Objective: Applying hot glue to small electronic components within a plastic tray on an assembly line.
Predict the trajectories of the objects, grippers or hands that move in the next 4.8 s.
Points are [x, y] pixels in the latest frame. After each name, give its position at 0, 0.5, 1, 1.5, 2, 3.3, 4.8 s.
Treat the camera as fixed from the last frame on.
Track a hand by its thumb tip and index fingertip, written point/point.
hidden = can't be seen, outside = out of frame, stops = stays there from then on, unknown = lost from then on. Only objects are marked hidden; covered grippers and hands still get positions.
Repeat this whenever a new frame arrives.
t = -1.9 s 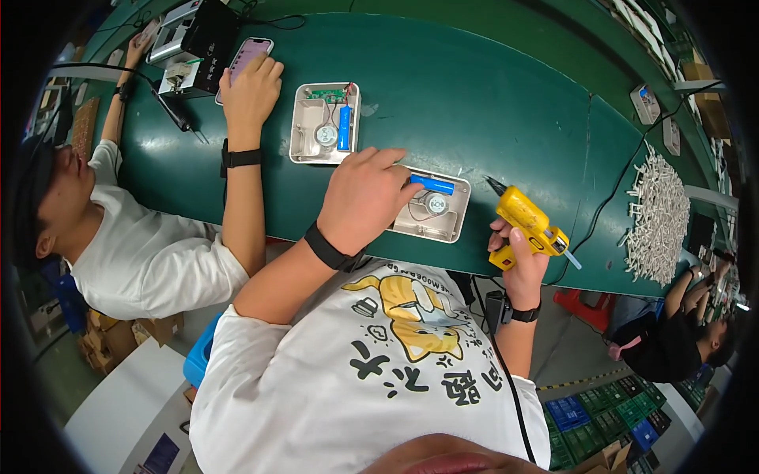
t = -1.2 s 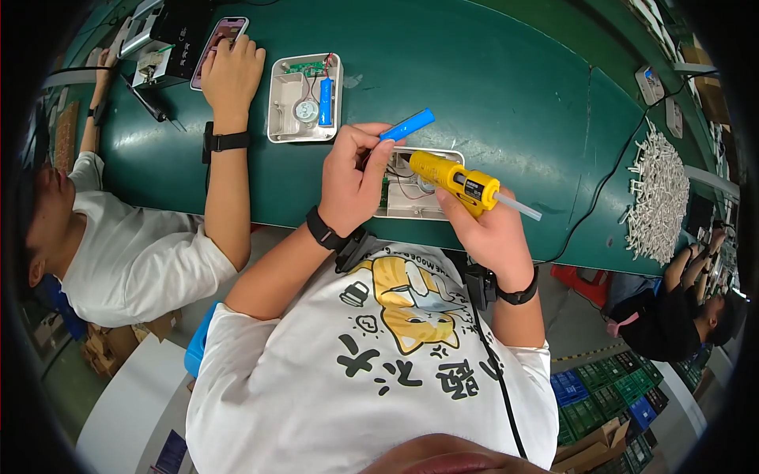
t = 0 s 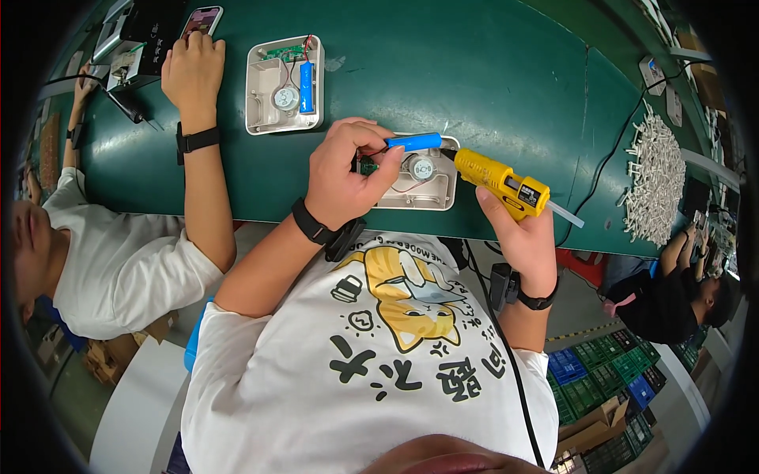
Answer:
yellow hot glue gun: [498, 181] [501, 190] [499, 174] [504, 192] [503, 197] [501, 183] hidden
left hand: [395, 152]/[378, 145] [407, 157]/[391, 152] [399, 143]/[397, 136] [399, 145]/[408, 134] stops
right hand: [480, 195]/[482, 180] [484, 204]/[486, 187] [482, 187]/[483, 175] [483, 205]/[487, 190] [482, 207]/[488, 196] [487, 195]/[480, 180] unknown

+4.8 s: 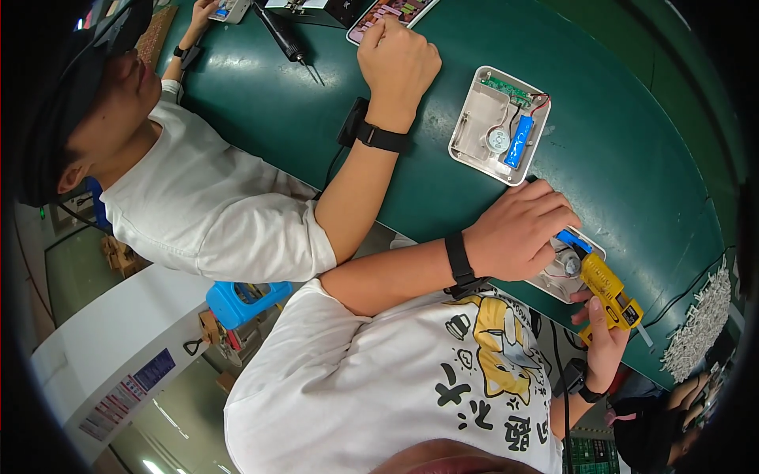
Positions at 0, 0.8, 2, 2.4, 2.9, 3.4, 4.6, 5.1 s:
yellow hot glue gun: hidden hidden [587, 264] [586, 272] [594, 273] [606, 283] [627, 292] [629, 289]
white plastic tray with electronics: [563, 263] [562, 264] [593, 273] [581, 269] [574, 263] [578, 265] [732, 169] [732, 169]
blue cylindrical battery: [574, 242] [573, 242] [600, 251] hidden hidden hidden hidden hidden
left hand: [543, 239]/[571, 227] [546, 241]/[569, 227] [529, 226]/[563, 213] [532, 227]/[565, 215] [533, 225]/[566, 213] [524, 224]/[556, 207] [559, 3]/outside outside

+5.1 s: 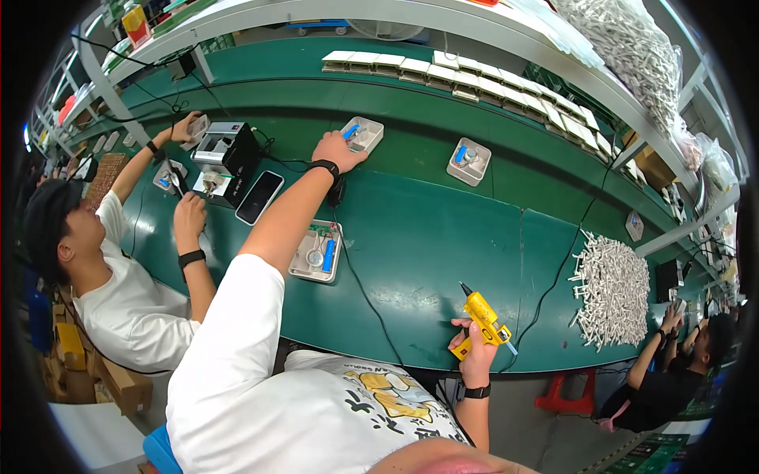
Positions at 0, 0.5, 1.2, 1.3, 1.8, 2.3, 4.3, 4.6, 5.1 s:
yellow hot glue gun: [484, 319] [489, 323] [475, 326] [471, 327] [417, 308] [435, 311] [452, 313] [457, 316] [453, 322]
white plastic tray with electronics: [362, 136] [405, 284] [388, 308] stops
blue cylindrical battery: [351, 133] [408, 266] [392, 286] [394, 286] [382, 267] [386, 270] [397, 290] stops
left hand: [364, 153]/[340, 144] [375, 299]/[378, 272] [374, 295]/[370, 292] [374, 296]/[370, 293] [368, 287]/[364, 284] [371, 290]/[366, 285] [383, 291]/[383, 283] stops
right hand: [474, 323]/[466, 323] [479, 327]/[470, 325] [465, 335]/[458, 331] [459, 336]/[451, 327] [409, 320]/[409, 319] [425, 323]/[422, 322] [442, 325]/[438, 326] [446, 325]/[443, 327] [442, 332]/[440, 334]

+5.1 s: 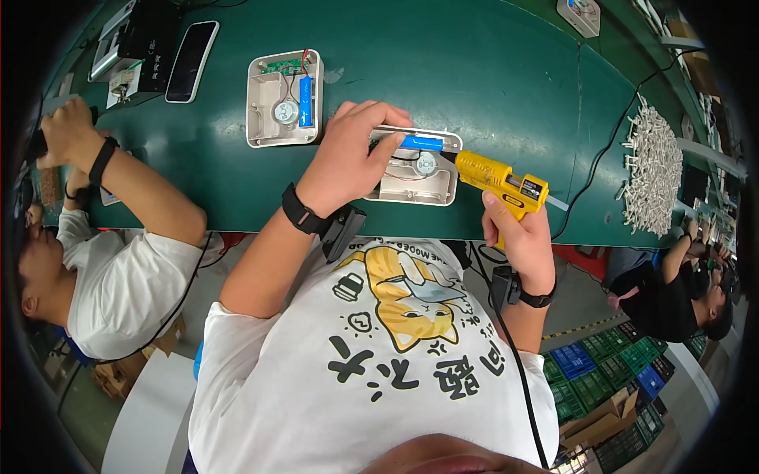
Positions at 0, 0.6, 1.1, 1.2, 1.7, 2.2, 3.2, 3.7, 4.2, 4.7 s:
yellow hot glue gun: [499, 181] [464, 177] [469, 166] [458, 164] [549, 183] [548, 185] [550, 180] [550, 181] [479, 185] [429, 169]
white plastic tray with electronics: [414, 166] [415, 166] [410, 167] [413, 167] [445, 155] outside stops
white plastic tray with electronics: [285, 98] [285, 98] [285, 98] [285, 98] [285, 98] [285, 98] [364, 168] [355, 173] [389, 169] [389, 169]
blue cylindrical battery: [421, 142] [408, 142] [408, 142] [408, 142] [431, 132] outside stops
blue cylindrical battery: [306, 102] [306, 102] [306, 102] [306, 102] [306, 102] [330, 117] [380, 153] [363, 151] [382, 129] [379, 125]
left hand: [398, 137]/[403, 125] [383, 150]/[405, 127] [381, 150]/[404, 127] [380, 150]/[403, 126] [382, 142]/[406, 116] [349, 66]/[324, 2] [356, 136]/[360, 105] [339, 151]/[328, 146] [362, 152]/[349, 153] [359, 146]/[347, 149]
right hand: [486, 196]/[480, 196] [454, 193]/[447, 179] [453, 184]/[448, 178] [448, 181]/[442, 171] [539, 188]/[526, 189] [539, 189]/[525, 188] [540, 185]/[527, 182] [539, 187]/[526, 183] [467, 199]/[450, 187] [418, 187]/[420, 191]

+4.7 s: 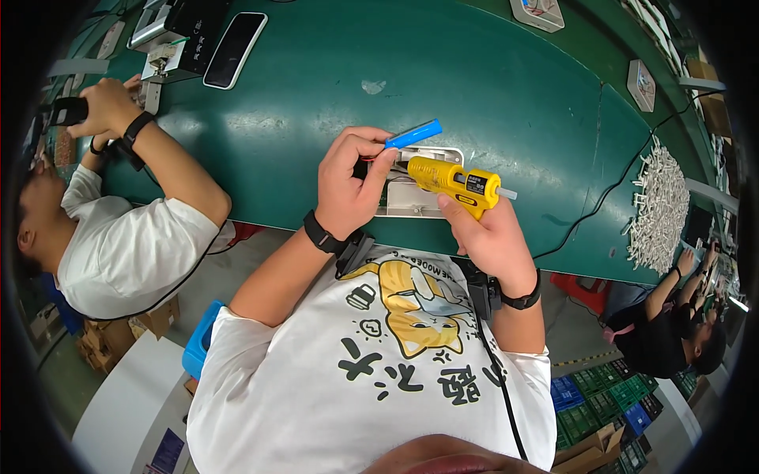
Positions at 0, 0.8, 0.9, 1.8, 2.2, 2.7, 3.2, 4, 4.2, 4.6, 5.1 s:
yellow hot glue gun: [453, 182] [494, 185] [494, 186] [501, 179] [505, 181] [500, 190] [485, 191] [449, 176] [476, 188] [550, 202] [555, 197]
white plastic tray with electronics: [417, 182] [417, 182] [417, 182] [414, 173] [416, 174] [416, 174] [415, 170] [413, 165] [413, 167] [441, 78] outside
blue cylindrical battery: [413, 135] [416, 147] [417, 149] [422, 149] [424, 150] [424, 150] [418, 147] [418, 147] [419, 145] [428, 59] outside
left hand: [391, 152]/[380, 153] [397, 157]/[382, 157] [395, 157]/[382, 157] [398, 152]/[387, 146] [398, 151]/[415, 136] [398, 149]/[410, 137] [384, 157]/[402, 128] [378, 159]/[400, 128] [363, 157]/[386, 128] [389, 80]/[400, 60] [406, 19]/[409, 26]
right hand: [442, 197]/[442, 202] [480, 198]/[476, 197] [480, 199]/[477, 198] [489, 188]/[478, 188] [491, 196]/[486, 197] [487, 204]/[481, 209] [473, 198]/[465, 192] [439, 196]/[438, 184] [463, 200]/[457, 190] [542, 207]/[527, 203] [545, 200]/[533, 196]

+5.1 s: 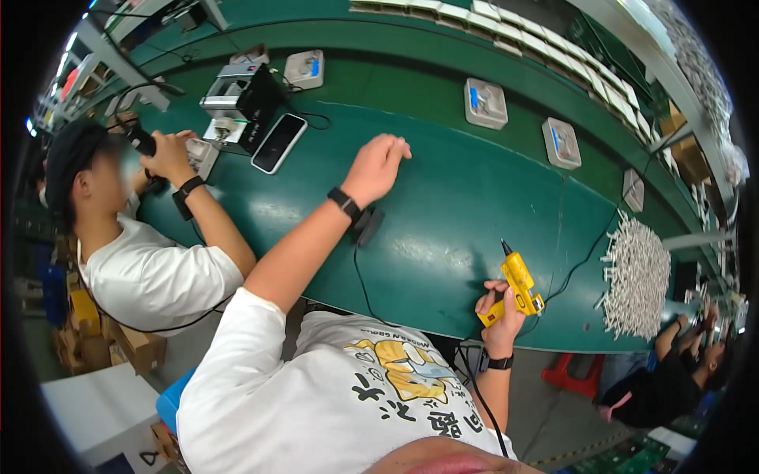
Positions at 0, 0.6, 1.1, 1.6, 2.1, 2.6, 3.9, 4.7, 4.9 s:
yellow hot glue gun: [518, 283] [513, 281] [517, 280] [517, 284] [514, 297] [456, 293] [481, 299] [482, 290] [486, 296]
white plastic tray with electronics: [305, 69] [311, 73] [401, 213] [423, 275] [421, 282] stops
blue cylindrical battery: [314, 68] [319, 70] [421, 212] [443, 264] [442, 264] [425, 246] [424, 258] stops
left hand: [401, 146]/[403, 152] [306, 90]/[301, 79] [409, 245]/[399, 237] [419, 253]/[411, 250] [411, 262]/[408, 258] [399, 266]/[393, 262] [408, 272]/[401, 266] [406, 263]/[409, 256] [407, 264]/[413, 255]
right hand: [510, 287]/[500, 285] [508, 285]/[497, 284] [509, 285]/[498, 284] [509, 288]/[498, 286] [505, 305]/[494, 299] [445, 306]/[442, 300] [468, 310]/[465, 310] [469, 301]/[465, 297] [472, 303]/[469, 301]

